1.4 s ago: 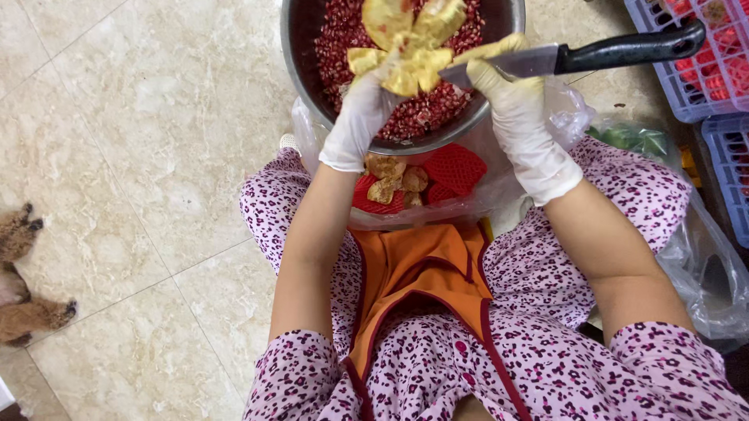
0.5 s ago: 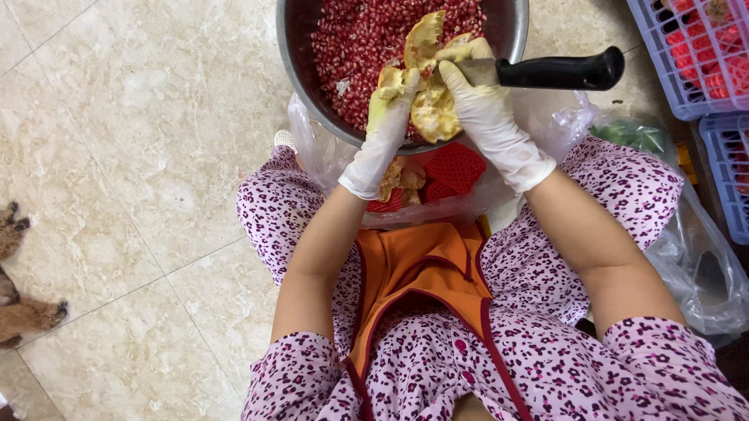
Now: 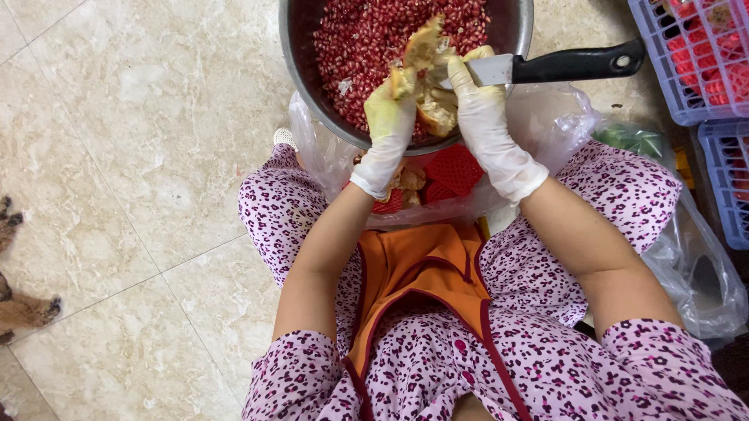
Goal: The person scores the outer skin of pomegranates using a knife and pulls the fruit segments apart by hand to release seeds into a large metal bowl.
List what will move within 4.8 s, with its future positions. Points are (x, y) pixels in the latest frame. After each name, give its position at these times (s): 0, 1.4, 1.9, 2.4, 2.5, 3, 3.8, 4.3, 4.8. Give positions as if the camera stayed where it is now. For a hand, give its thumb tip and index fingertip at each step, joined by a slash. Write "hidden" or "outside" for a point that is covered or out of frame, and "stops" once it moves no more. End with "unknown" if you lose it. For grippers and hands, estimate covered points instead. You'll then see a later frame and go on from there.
black-handled kitchen knife: (538, 68) (525, 40) (514, 47) (524, 68) (525, 68) (502, 70) (527, 65) (565, 50) (529, 59)
split yellow pomegranate rind: (426, 77) (431, 82) (420, 79) (417, 77) (417, 76) (416, 79) (392, 69) (387, 80) (387, 86)
left hand: (412, 76)/(412, 75) (419, 85)/(413, 72) (408, 78)/(409, 84) (402, 78)/(404, 73) (405, 79)/(404, 72) (406, 80)/(406, 84) (377, 71)/(391, 63) (367, 83)/(380, 78) (369, 84)/(382, 75)
right hand: (455, 63)/(461, 69) (450, 60)/(452, 57) (444, 59)/(446, 61) (440, 70)/(442, 65) (443, 67)/(443, 63) (439, 62)/(437, 59) (453, 57)/(454, 57) (483, 33)/(486, 36) (454, 60)/(456, 57)

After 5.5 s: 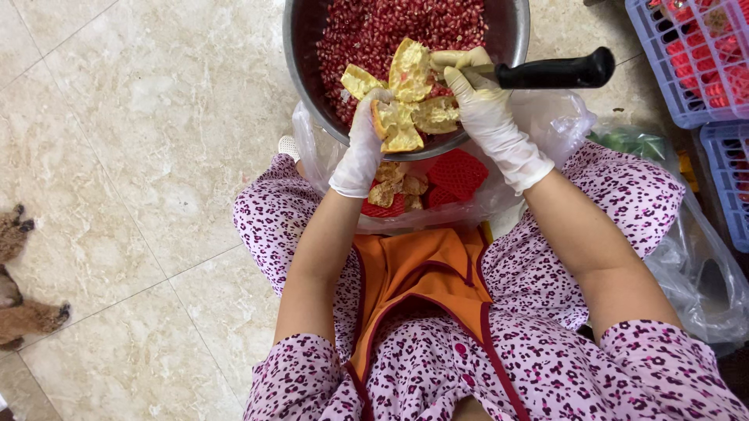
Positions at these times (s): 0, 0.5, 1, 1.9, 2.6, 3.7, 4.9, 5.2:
black-handled kitchen knife: (527, 75) (501, 108) (536, 104) (569, 41) (565, 72) (551, 75) (530, 107) (525, 107)
split yellow pomegranate rind: (403, 98) (402, 98) (403, 101) (409, 87) (388, 88) (402, 176) (396, 191) (396, 191)
left hand: (385, 94)/(395, 95) (385, 92)/(392, 93) (395, 96)/(394, 86) (369, 74)/(388, 68) (350, 84)/(371, 69) (413, 171)/(414, 164) (416, 89)/(421, 80) (417, 82)/(419, 77)
right hand: (446, 71)/(452, 71) (430, 88)/(435, 78) (449, 70)/(451, 67) (490, 47)/(504, 27) (481, 71)/(474, 78) (481, 73)/(474, 67) (525, 85)/(534, 25) (520, 83)/(511, 47)

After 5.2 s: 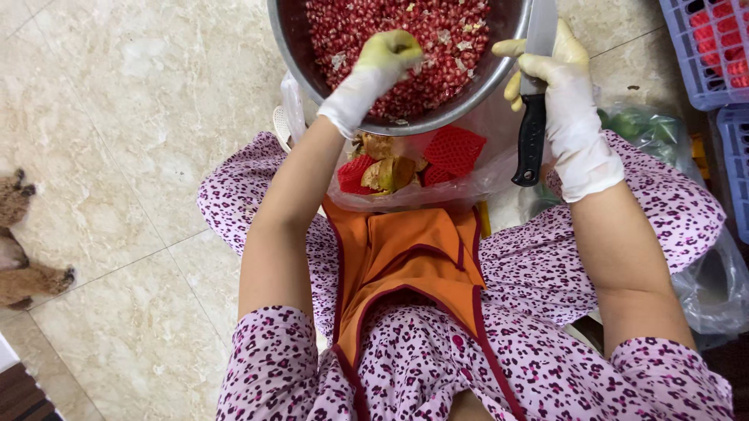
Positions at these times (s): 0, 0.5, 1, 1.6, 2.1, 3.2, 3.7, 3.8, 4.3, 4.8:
black-handled kitchen knife: (534, 89) (528, 94) (523, 94) (517, 97) (524, 95) (532, 96) (531, 100) (525, 99) (479, 88) (480, 84)
left hand: (419, 56)/(422, 51) (394, 38)/(391, 25) (347, 24)/(357, 20) (386, 38)/(393, 32) (410, 51)/(410, 47) (438, 42)/(438, 34) (420, 25)/(421, 25) (422, 26)/(423, 28) (437, 58)/(442, 56) (438, 60)/(437, 60)
right hand: (529, 61)/(523, 19) (522, 65)/(523, 16) (516, 65)/(510, 24) (511, 70)/(502, 31) (516, 69)/(509, 32) (524, 67)/(514, 37) (523, 69)/(511, 40) (517, 70)/(506, 40) (442, 72)/(455, 59) (448, 67)/(447, 56)

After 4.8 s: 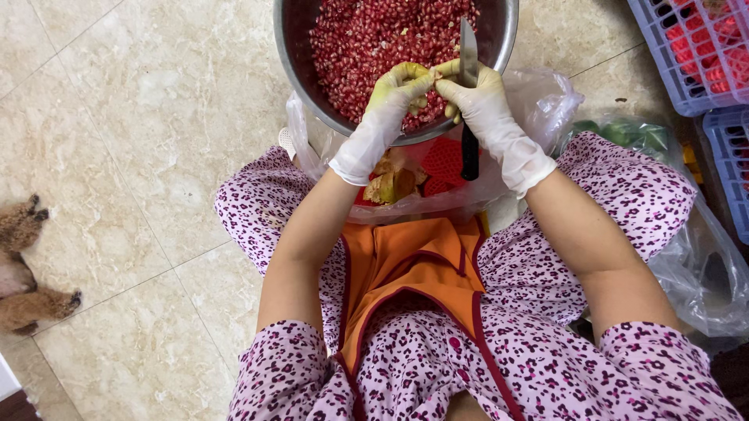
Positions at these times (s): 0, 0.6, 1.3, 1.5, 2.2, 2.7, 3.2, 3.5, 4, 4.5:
black-handled kitchen knife: (469, 97) (468, 97) (502, 86) (511, 92) (559, 84) (560, 83) (554, 81) (552, 83) (546, 87) (545, 88)
left hand: (430, 77)/(429, 77) (426, 81)/(425, 67) (393, 153)/(399, 145) (383, 165)/(380, 158) (460, 55)/(454, 52) (461, 39)/(463, 26) (457, 58)/(465, 57) (449, 77)/(444, 74) (447, 73)/(453, 69) (440, 59)/(447, 56)
right hand: (438, 83)/(437, 73) (439, 86)/(439, 77) (480, 62)/(477, 45) (499, 45)/(489, 56) (552, 47)/(534, 53) (546, 50)/(531, 57) (541, 49)/(525, 55) (540, 50)/(523, 57) (534, 53)/(518, 60) (532, 56)/(516, 61)

